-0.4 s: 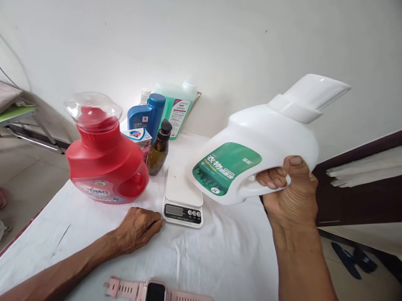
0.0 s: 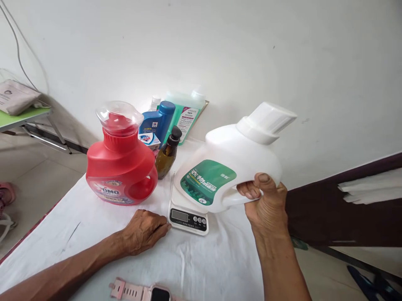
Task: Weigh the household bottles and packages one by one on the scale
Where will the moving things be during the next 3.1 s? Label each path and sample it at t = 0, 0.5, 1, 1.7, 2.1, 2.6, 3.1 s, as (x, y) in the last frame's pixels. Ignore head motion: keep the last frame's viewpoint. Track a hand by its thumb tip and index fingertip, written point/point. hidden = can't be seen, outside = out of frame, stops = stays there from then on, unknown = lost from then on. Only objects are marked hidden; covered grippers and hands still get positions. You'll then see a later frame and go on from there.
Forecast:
right hand: (250, 170)/(261, 193) (249, 171)/(253, 191) (280, 194)/(248, 193) (228, 205)/(223, 217) (224, 205)/(221, 216) (223, 205)/(221, 217) (249, 204)/(236, 208)

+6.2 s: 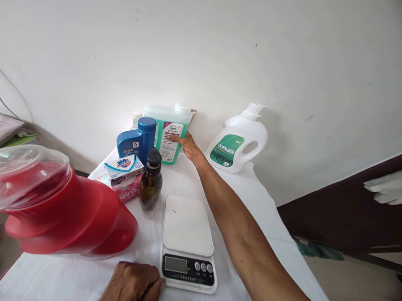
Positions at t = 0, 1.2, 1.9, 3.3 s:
translucent jug of green liquid: (167, 132) (283, 176) (235, 207) (236, 192)
left hand: (160, 276)/(144, 297) (158, 280)/outside (156, 283)/outside (156, 286)/outside
right hand: (168, 138)/(169, 130) (259, 186)/(279, 178) (217, 228)/(233, 207) (226, 244)/(226, 240)

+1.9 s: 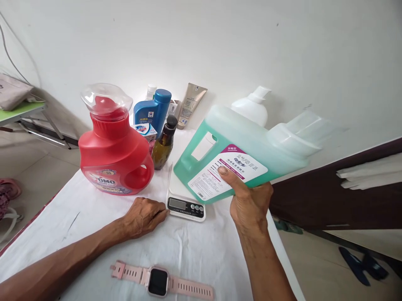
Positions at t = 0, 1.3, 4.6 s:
left hand: (166, 210)/(154, 220) (166, 211)/(154, 221) (184, 213)/(190, 201)
right hand: (219, 165)/(231, 155) (218, 193)/(218, 192) unknown

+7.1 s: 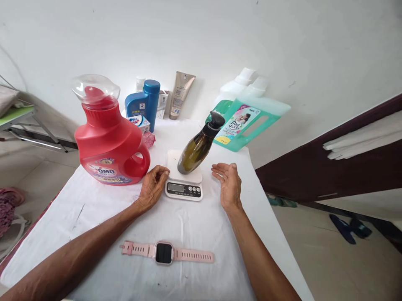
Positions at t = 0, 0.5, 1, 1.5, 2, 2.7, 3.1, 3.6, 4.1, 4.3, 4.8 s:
brown pump bottle: (197, 148) (197, 148) (197, 148) (197, 148) (197, 148) (202, 144) (202, 109) (200, 109) (201, 105) stops
left hand: (168, 172)/(168, 175) (165, 172)/(165, 168) (169, 172)/(168, 165) (171, 172)/(171, 163) (170, 171)/(167, 162) stops
right hand: (235, 162)/(218, 164) (229, 171)/(213, 176) (226, 172)/(209, 179) (222, 172)/(205, 180) (218, 159)/(216, 156) (183, 154)/(198, 146) (187, 118)/(202, 114) (187, 119)/(199, 117) unknown

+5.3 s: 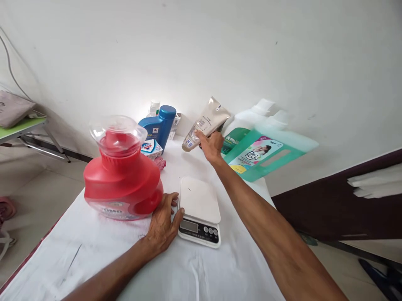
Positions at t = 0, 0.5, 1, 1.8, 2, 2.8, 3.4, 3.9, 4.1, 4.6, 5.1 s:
beige cosmetic tube: (206, 124) (229, 169) (226, 169) (226, 169) (226, 169) (224, 172) (237, 141) (229, 135) stops
right hand: (194, 130)/(197, 134) (216, 181)/(218, 181) (255, 199)/(230, 193) (238, 211)/(226, 218) (237, 211)/(226, 217) (218, 203)/(225, 190) (212, 156)/(216, 161) unknown

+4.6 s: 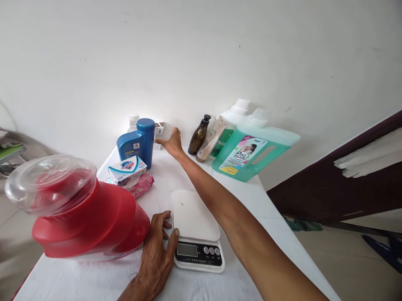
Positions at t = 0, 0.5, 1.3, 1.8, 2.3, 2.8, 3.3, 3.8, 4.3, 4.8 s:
white printed cardboard box: (163, 134) (159, 137) (170, 149) (201, 170) (203, 203) (202, 200) (202, 200) (202, 200) (190, 198) (191, 197)
left hand: (175, 229)/(170, 215) (174, 228)/(171, 216) (173, 230)/(171, 218) (172, 234)/(169, 219) (173, 234)/(167, 216) (175, 235)/(167, 216) (170, 231)/(166, 214) (163, 239)/(166, 214) (162, 243)/(166, 214) (162, 245)/(167, 214)
right hand: (156, 140)/(170, 128) (148, 129)/(157, 126) (173, 153)/(183, 141) (213, 182)/(230, 164) (219, 226)/(231, 195) (257, 234)/(242, 238) (240, 235)/(238, 240) (239, 236)/(237, 240) (227, 229)/(229, 199) (198, 223)/(218, 204)

